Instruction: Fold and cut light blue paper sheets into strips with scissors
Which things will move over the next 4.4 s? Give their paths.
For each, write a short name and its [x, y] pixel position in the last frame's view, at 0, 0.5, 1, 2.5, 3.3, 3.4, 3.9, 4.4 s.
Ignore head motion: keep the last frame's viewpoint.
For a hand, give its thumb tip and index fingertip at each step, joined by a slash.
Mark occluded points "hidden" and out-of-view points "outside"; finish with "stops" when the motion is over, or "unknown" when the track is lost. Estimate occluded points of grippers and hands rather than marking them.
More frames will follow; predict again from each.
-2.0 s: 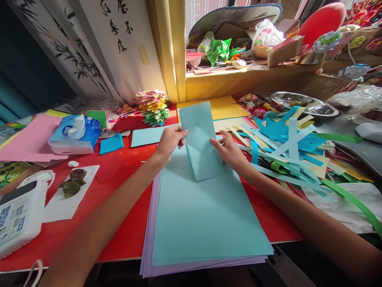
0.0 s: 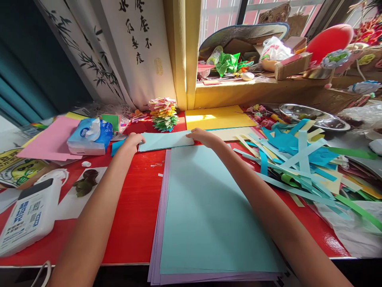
stack of wide light blue paper strips: [167, 141] [166, 125] [169, 131] stops
left hand: [152, 139]/[145, 136] [147, 126]/[144, 120] [147, 132]/[148, 122] [154, 128]/[150, 127] unknown
right hand: [187, 136]/[189, 136] [189, 128]/[188, 127] [191, 129]/[190, 126] [192, 129]/[188, 129] [192, 133]/[194, 134] stops

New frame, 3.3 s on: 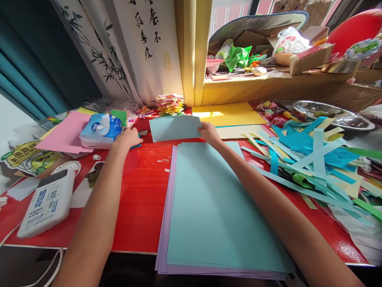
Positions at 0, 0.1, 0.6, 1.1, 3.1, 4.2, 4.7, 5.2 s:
stack of large blue and purple sheets: [216, 199] [216, 199] [216, 199] [216, 199] [216, 199] [210, 206] stops
large light blue paper sheet: [218, 197] [218, 197] [218, 197] [218, 197] [218, 197] [211, 204] stops
pile of colored paper strips: [312, 154] [312, 154] [312, 154] [312, 154] [312, 154] [312, 154] [320, 151] [320, 156]

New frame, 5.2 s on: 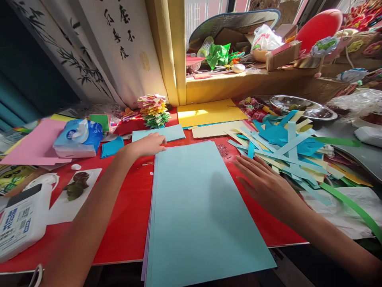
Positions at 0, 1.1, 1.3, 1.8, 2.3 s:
large light blue paper sheet: [197, 203] [195, 199] [190, 197] [186, 201] [181, 200]
left hand: [168, 149]/[167, 147] [175, 269]/[188, 259] [159, 259]/[175, 256] [159, 202]/[162, 210] [191, 174]/[189, 177]
right hand: [242, 179]/[232, 165] [250, 259]/[235, 228] [257, 249]/[234, 231] [247, 250]/[227, 225] [237, 255]/[221, 233]

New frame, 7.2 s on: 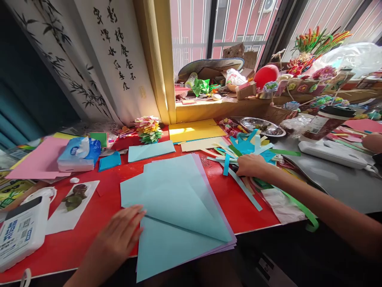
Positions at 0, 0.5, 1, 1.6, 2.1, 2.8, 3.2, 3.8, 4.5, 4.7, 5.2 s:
black-handled scissors: hidden [247, 141] [256, 151] [263, 142] [276, 127] [268, 139] [259, 135] [219, 153] [201, 160] [202, 160] [206, 162]
short curled green paper strip: hidden [237, 137] [252, 144] [259, 147] [273, 134] [273, 143] [256, 137] [214, 152] hidden hidden hidden
left hand: [138, 226]/[147, 209] [154, 221]/[165, 211] [152, 228]/[159, 217] [165, 229]/[174, 203] [162, 232]/[172, 209] [165, 227]/[170, 211] [177, 212]/[180, 202] [213, 146]/[221, 144] [281, 167]/[280, 155] [248, 142]/[249, 137] [211, 156]/[211, 162]

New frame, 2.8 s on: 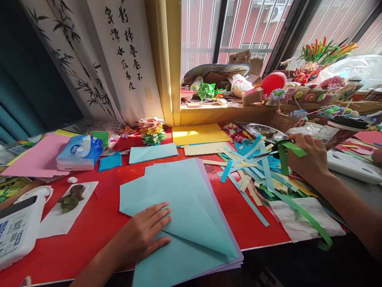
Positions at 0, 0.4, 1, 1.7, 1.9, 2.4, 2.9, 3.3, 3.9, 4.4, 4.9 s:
large light blue paper sheet: [174, 206] [174, 206] [176, 207] [176, 207] [176, 207] [176, 207] [175, 208] [183, 218] [170, 214] stops
black-handled scissors: [278, 147] [269, 142] [226, 159] [206, 165] [208, 166] [213, 169] [209, 171] [215, 168] [203, 179] [195, 173] [178, 173]
short curled green paper strip: [285, 151] [266, 144] [222, 159] hidden hidden hidden hidden hidden hidden hidden hidden
left hand: [166, 237]/[172, 220] [180, 223]/[184, 211] [222, 153]/[231, 151] [295, 179]/[293, 165] [262, 150]/[262, 145] [219, 162]/[218, 169] [184, 236]/[190, 217] [148, 244]/[163, 235] [164, 186]/[171, 186] [171, 182]/[180, 174] [149, 225]/[158, 208]
right hand: [288, 146]/[288, 141] [273, 148]/[273, 147] [225, 164]/[225, 160] [205, 172]/[207, 174] unknown

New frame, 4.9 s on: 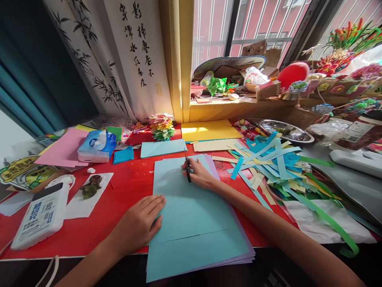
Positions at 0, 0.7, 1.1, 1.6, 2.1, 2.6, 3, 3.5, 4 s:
large light blue paper sheet: [181, 206] [180, 208] [180, 208] [175, 185] [161, 169] [174, 175] [181, 183] [170, 160] [163, 134]
black-handled scissors: [187, 167] [191, 164] [201, 157] [204, 167] [213, 165] [221, 160] [219, 162] [219, 162] [206, 180]
left hand: [160, 215]/[169, 200] [128, 222]/[132, 226] [182, 171]/[178, 176] [165, 154]/[166, 156] [142, 143]/[142, 145] [165, 155]/[163, 144] [176, 170]/[175, 168] [157, 151]/[152, 160] [141, 143]/[132, 157]
right hand: [185, 173]/[186, 169] [185, 168]/[186, 166] [194, 158]/[194, 159] [198, 173]/[207, 177] [202, 170]/[203, 171] [208, 163]/[213, 160] [212, 166]/[215, 164] [209, 163]/[211, 168] [198, 187]/[210, 198]

